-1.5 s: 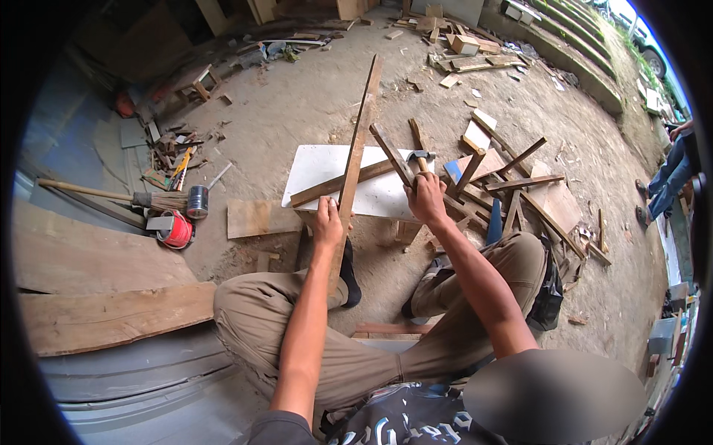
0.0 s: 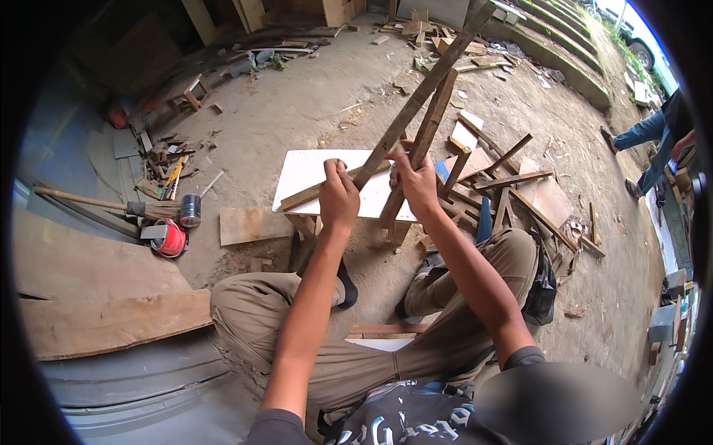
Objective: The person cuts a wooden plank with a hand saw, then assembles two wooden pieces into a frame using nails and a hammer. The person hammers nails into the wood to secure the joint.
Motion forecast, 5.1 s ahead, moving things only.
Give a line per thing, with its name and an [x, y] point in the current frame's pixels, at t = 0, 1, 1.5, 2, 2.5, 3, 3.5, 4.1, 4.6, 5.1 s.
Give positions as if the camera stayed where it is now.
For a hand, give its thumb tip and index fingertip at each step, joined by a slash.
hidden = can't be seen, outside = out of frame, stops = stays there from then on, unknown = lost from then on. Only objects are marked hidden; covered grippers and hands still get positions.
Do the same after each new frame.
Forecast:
long wooden batten: [410, 109] [349, 109] [363, 97] [380, 106] [384, 107] [394, 111] [379, 114] [376, 115] [380, 114] [387, 115]
short wooden stick: [419, 150] [371, 163] [375, 157] [388, 160] [394, 166] [394, 166] [391, 154] [391, 155] [392, 151] [392, 168]
left hand: [341, 164]/[342, 166] [315, 89]/[310, 89] [332, 74]/[327, 73] [352, 89]/[352, 81] [360, 88]/[359, 82] [307, 133]/[323, 129] [385, 117]/[397, 114] [381, 119]/[393, 114] [365, 130]/[373, 127] [378, 90]/[372, 85]
right hand: [400, 146]/[399, 147] [371, 171]/[371, 178] [371, 154]/[370, 165] [375, 161]/[377, 160] [420, 123]/[426, 107] [415, 124]/[402, 94] [409, 126]/[396, 102] [403, 127]/[394, 104] [405, 131]/[393, 107] [397, 134]/[390, 111]

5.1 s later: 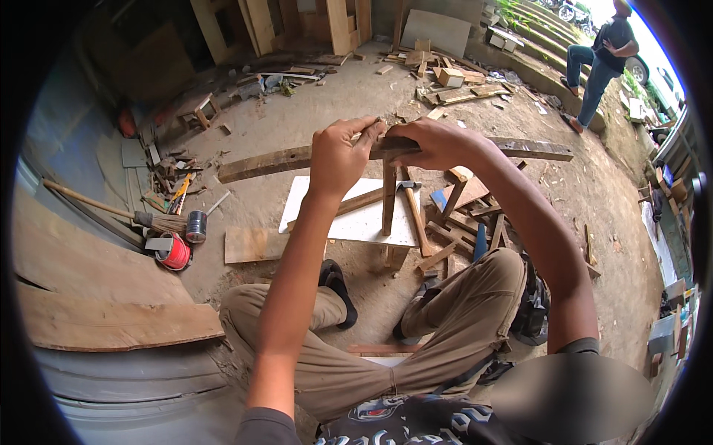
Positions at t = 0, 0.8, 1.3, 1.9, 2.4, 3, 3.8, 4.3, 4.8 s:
claw hammer with wooden handle: [416, 216] [416, 216] [416, 216] [418, 212] [419, 214] [506, 206] [491, 112] [480, 129] [475, 121]
small metal nail: [381, 120] [393, 122] [395, 121] [400, 120] [394, 120] [392, 118] [397, 122] [395, 122] [390, 123]
left hand: [383, 125]/[378, 119] [396, 131]/[389, 127] [400, 133]/[391, 128] [404, 130]/[394, 124] [399, 131]/[391, 127] [396, 128]/[389, 126] [400, 132]/[393, 129] [400, 131]/[393, 128] [394, 134]/[386, 131]
right hand: [399, 164]/[392, 143] [401, 163]/[403, 146] [404, 161]/[401, 141] [411, 220]/[427, 213] [423, 235]/[427, 230] [527, 256]/[507, 253] [506, 157]/[501, 180] [500, 167]/[499, 185] [478, 165]/[469, 183]

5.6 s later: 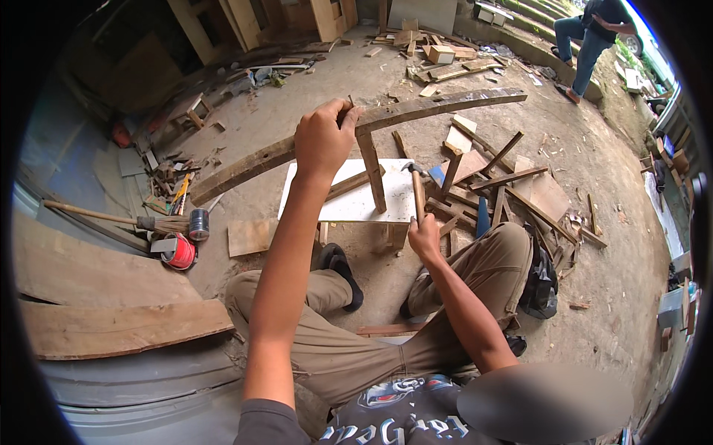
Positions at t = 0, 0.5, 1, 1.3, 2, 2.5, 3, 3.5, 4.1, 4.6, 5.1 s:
long wooden batten: [359, 122] [358, 125] [362, 122] [371, 120] [372, 124] [372, 124] [371, 123] [370, 122] [367, 124] [360, 133] [349, 153]
short wooden stick: [372, 172] [372, 172] [373, 170] [379, 170] [378, 171] [377, 171] [378, 173] [377, 173] [376, 174] [371, 178] [445, 180]
small metal nail: [351, 101] [351, 103] [355, 103] [364, 100] [366, 104] [362, 104] [361, 107] [361, 109] hidden hidden hidden
left hand: [359, 110]/[350, 113] [358, 112]/[350, 115] [362, 112]/[352, 113] [371, 110]/[362, 110] [372, 114]/[363, 114] [364, 116]/[359, 113] [371, 134]/[361, 122] [377, 132]/[364, 123] [371, 115]/[362, 116] [360, 131]/[351, 121] [341, 157]/[336, 161]
right hand: [412, 217]/[423, 221] [361, 172]/[377, 140] [360, 159]/[369, 137] [393, 133]/[386, 123] [394, 114]/[381, 122] [389, 116]/[377, 128] [392, 113]/[379, 124] [393, 112]/[378, 121] [391, 113]/[377, 122] [362, 146]/[356, 142] [444, 165]/[454, 165]

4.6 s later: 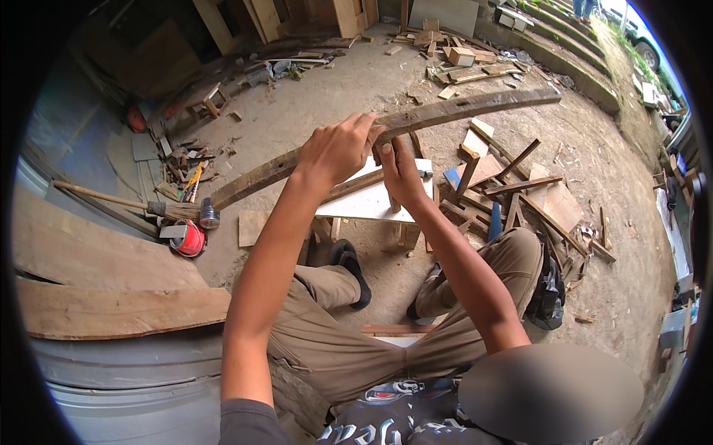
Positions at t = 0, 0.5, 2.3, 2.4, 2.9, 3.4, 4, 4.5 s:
long wooden batten: [379, 129] [366, 149] [381, 196] [386, 191] [385, 189] [392, 188] [403, 194] [404, 192]
short wooden stick: [389, 176] [463, 183] [466, 231] stops
claw hammer with wooden handle: [426, 209] [426, 209] [436, 181] [431, 182] [420, 184] [435, 189] [419, 191] [416, 192]
left hand: [380, 127]/[371, 117] [358, 153]/[352, 157] [375, 188]/[366, 194] [377, 187]/[369, 191] [345, 173]/[355, 184] [359, 190]/[358, 192] [363, 183]/[362, 183] [372, 185]/[372, 183]
right hand: [380, 142]/[374, 139] [460, 167]/[470, 168] [462, 200]/[471, 199] [449, 210]/[458, 206] [424, 210]/[432, 203] [431, 210]/[438, 207] [421, 212]/[427, 208] [420, 213]/[422, 211]

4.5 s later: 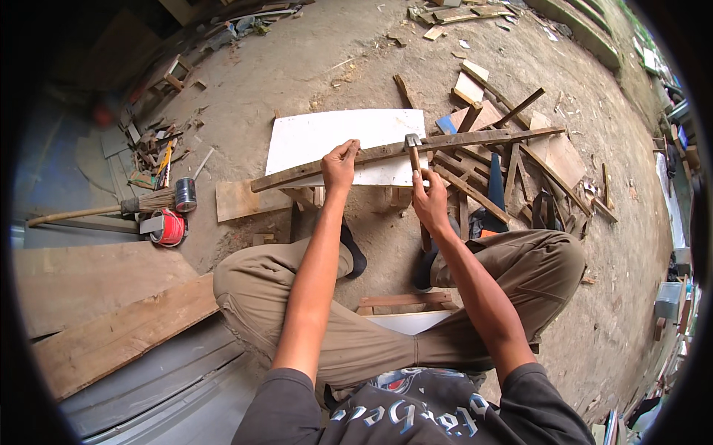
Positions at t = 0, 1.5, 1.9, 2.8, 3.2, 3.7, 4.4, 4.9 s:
long wooden batten: [396, 149] [395, 152] [378, 154] stops
claw hammer with wooden handle: [417, 167] [389, 167] [383, 154] [378, 166] [380, 140] [389, 163] [375, 137] [380, 167]
left hand: [358, 143]/[357, 141] [367, 151]/[364, 149] [369, 150]/[365, 148] [369, 152]/[365, 150] [370, 153]/[365, 152] [370, 155]/[366, 150] [368, 155]/[365, 153] [371, 161]/[361, 147]
right hand: [416, 174]/[418, 171] [387, 182]/[393, 177] [386, 174]/[390, 165] [382, 189]/[387, 173] [380, 175]/[387, 143] [388, 188]/[392, 174] [380, 173]/[383, 156] [387, 188]/[391, 191]

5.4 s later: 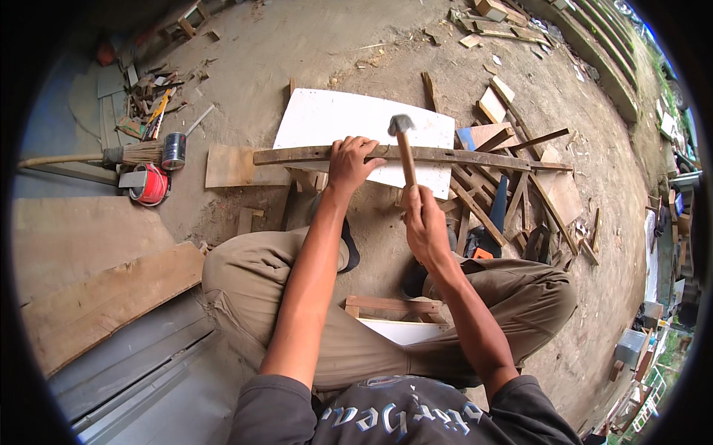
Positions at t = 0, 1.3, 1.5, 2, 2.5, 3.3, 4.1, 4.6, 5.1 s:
claw hammer with wooden handle: [408, 165] [408, 189] [409, 176] [444, 167] [405, 173] [411, 157] [420, 169] [448, 154] [397, 168]
left hand: [385, 165]/[377, 144] [381, 163]/[374, 143] [383, 158]/[373, 139] [383, 162]/[372, 143] [381, 157]/[373, 138] [377, 156]/[369, 137] stops
right hand: [413, 191]/[410, 192] [412, 214]/[409, 230] [412, 203]/[407, 222] [425, 201]/[414, 210] [408, 192]/[403, 210] [415, 192]/[407, 206] [418, 199]/[412, 215] [424, 195]/[414, 202] [401, 194]/[398, 214]

